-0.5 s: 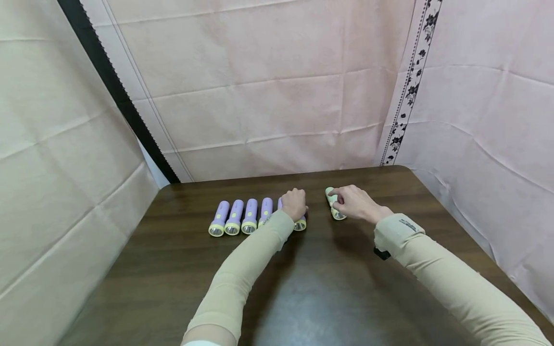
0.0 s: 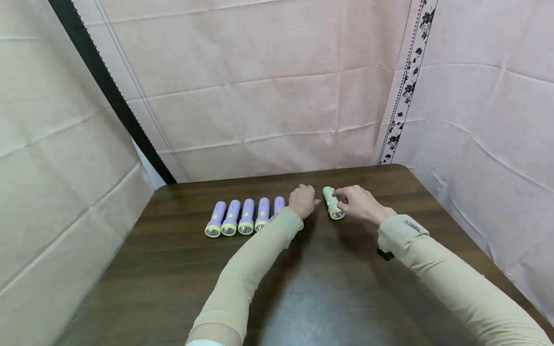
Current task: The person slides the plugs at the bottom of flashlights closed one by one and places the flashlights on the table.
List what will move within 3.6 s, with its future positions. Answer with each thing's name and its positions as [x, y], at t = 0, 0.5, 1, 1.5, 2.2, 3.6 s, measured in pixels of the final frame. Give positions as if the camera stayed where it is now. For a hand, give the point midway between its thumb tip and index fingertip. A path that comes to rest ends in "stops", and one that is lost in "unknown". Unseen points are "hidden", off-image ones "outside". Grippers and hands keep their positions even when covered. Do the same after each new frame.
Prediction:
light green flashlight: [332, 203] [335, 205] [330, 194] [326, 194] [321, 194] [310, 218]
left hand: [312, 198] [333, 196] [328, 192] [327, 191] [324, 191] [314, 204]
right hand: [335, 199] [342, 203] [346, 197] [341, 185] [333, 184] [332, 191]

